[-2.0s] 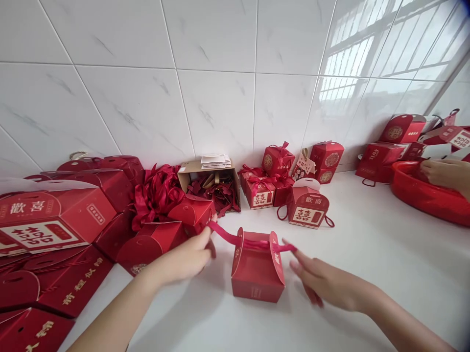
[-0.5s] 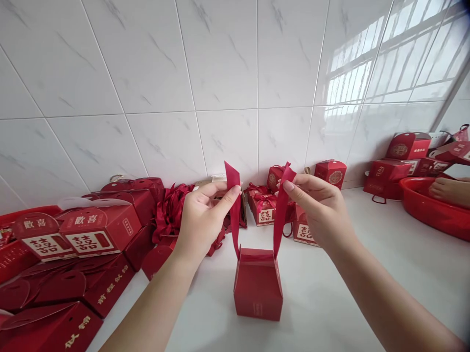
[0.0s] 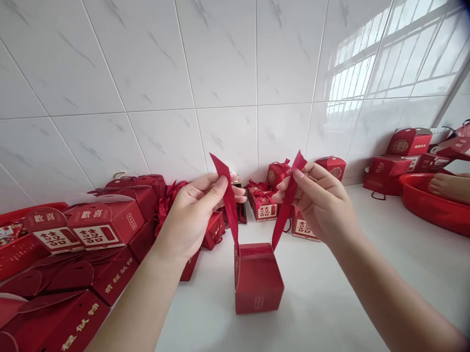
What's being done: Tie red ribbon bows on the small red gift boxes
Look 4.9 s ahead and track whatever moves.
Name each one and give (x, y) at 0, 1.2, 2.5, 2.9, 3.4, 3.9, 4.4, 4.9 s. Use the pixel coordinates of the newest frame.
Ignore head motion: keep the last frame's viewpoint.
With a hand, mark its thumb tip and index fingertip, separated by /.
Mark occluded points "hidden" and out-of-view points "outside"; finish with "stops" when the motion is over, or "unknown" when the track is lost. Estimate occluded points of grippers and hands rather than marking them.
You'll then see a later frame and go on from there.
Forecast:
small red gift box with gold characters: (258, 280) (259, 301) (260, 292) (261, 291) (264, 290) (267, 288) (274, 291) (270, 292)
red satin ribbon: (283, 215) (253, 226) (257, 277) (257, 274) (263, 274) (268, 272) (279, 246) (270, 252)
left hand: (230, 179)/(236, 182) (230, 231)/(216, 189) (249, 281)/(237, 252) (249, 278)/(233, 258) (245, 273)/(228, 288) (237, 264)/(231, 264) (279, 264)/(277, 254) (261, 250)/(255, 233)
right hand: (295, 171)/(296, 180) (289, 220)/(278, 222) (271, 301)/(258, 260) (274, 270)/(267, 257) (285, 269)/(302, 281) (294, 263)/(304, 275) (286, 245)/(290, 259) (271, 258)/(266, 250)

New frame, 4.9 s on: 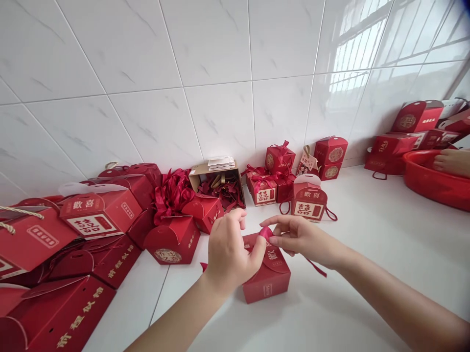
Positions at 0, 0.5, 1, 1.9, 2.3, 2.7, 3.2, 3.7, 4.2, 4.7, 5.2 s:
small red gift box with gold characters: (266, 271) (263, 267) (259, 270) (263, 275) (263, 275) (260, 278) (261, 280) (257, 277) (254, 268) (254, 266) (259, 270)
red satin ribbon: (266, 234) (261, 240) (252, 242) (263, 238) (261, 242) (254, 246) (255, 250) (254, 247) (255, 243) (261, 247) (264, 256)
left hand: (257, 232)/(250, 216) (241, 248)/(234, 248) (237, 250)/(236, 257) (254, 244)/(255, 246) (262, 252)/(257, 249) (262, 253)/(255, 253) (258, 252)/(252, 256) (250, 244)/(252, 238) (257, 247)/(253, 249) (257, 247)/(256, 247) (257, 254)/(253, 256)
right hand: (267, 239)/(262, 232) (261, 239)/(262, 250) (260, 241)/(260, 249) (258, 238)/(264, 256) (261, 239)/(272, 233) (263, 252)/(258, 249) (268, 253)/(266, 259) (252, 246)/(257, 264) (255, 242)/(253, 258) (260, 250)/(250, 252) (268, 264)/(257, 255)

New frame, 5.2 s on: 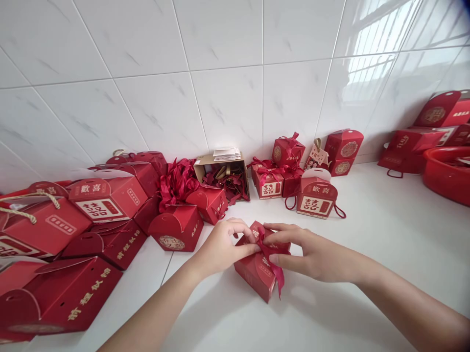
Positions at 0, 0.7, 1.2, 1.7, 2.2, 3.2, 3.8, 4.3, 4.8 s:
small red gift box with gold characters: (261, 263) (265, 273) (263, 274) (259, 274) (258, 276) (259, 277) (260, 281) (261, 280) (265, 281)
red satin ribbon: (267, 249) (272, 261) (270, 262) (269, 265) (266, 265) (268, 266) (268, 267) (268, 265) (267, 258)
left hand: (260, 248)/(255, 249) (262, 257)/(258, 258) (255, 258)/(259, 260) (242, 249)/(253, 246) (256, 267)/(250, 268) (257, 265)/(249, 266) (255, 266)/(245, 266) (259, 253)/(247, 262) (268, 245)/(252, 258)
right hand: (271, 258)/(260, 248) (286, 256)/(279, 251) (281, 248)/(269, 253) (281, 258)/(258, 272) (284, 264)/(262, 283) (278, 266)/(262, 287) (280, 272)/(264, 290) (285, 267)/(264, 289) (279, 256)/(272, 256)

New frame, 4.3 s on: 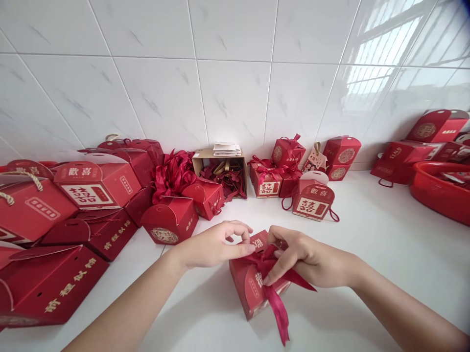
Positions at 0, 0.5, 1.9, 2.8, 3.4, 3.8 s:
small red gift box with gold characters: (258, 277) (262, 278) (268, 273) (272, 269) (268, 270) (262, 272)
red satin ribbon: (266, 262) (265, 255) (268, 253) (270, 253) (267, 253) (260, 254)
left hand: (257, 249)/(244, 258) (267, 242)/(250, 254) (267, 246)/(263, 252) (272, 253)/(265, 257) (271, 239)/(258, 249) (247, 206)/(252, 218)
right hand: (282, 265)/(262, 285) (278, 253)/(270, 253) (275, 234)/(274, 229) (285, 235)/(300, 239) (287, 232)/(285, 228) (265, 255)/(262, 256)

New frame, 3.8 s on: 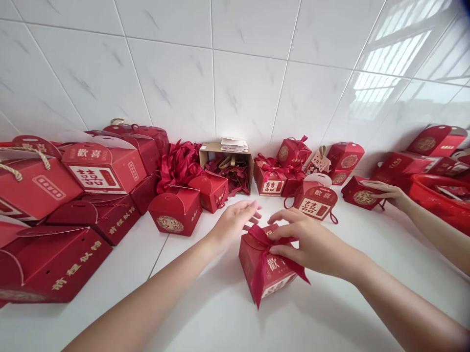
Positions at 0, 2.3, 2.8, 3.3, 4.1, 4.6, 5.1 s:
small red gift box with gold characters: (267, 264) (270, 152) stops
red satin ribbon: (267, 246) (271, 139) stops
small red gift box with cord handles: (210, 190) (210, 190) (210, 190) (210, 190) (210, 190) (210, 190) (244, 235)
red satin ribbon: hidden hidden (195, 154) (296, 161) (257, 195) (288, 214) (317, 232)
right hand: (273, 248)/(269, 249) (194, 182)/(201, 180) (201, 136)/(201, 146) (313, 147)/(316, 138) (267, 184)/(258, 181) unknown

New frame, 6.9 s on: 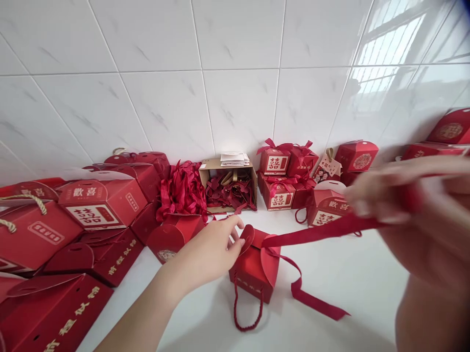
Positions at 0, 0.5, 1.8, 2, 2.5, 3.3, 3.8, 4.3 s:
small red gift box with cord handles: (255, 264) (262, 267) (278, 272) (278, 269) (276, 270) (279, 311) (286, 297) (286, 297)
red satin ribbon: (301, 238) (284, 262) (295, 264) (285, 254) (303, 281) (294, 295) (298, 279) (290, 269)
left hand: (245, 242)/(247, 238) (248, 240)/(251, 228) (250, 234)/(249, 241) (198, 202)/(199, 204) (271, 231)/(257, 240) (260, 283)/(243, 291) (232, 297)/(236, 298) (241, 283)/(232, 258)
right hand: (362, 183)/(334, 179) (260, 227)/(259, 235) (260, 235)/(255, 223) (281, 212)/(279, 203) (298, 267)/(305, 270) (329, 297)/(345, 319) (342, 281)/(329, 267) (327, 302)/(309, 274)

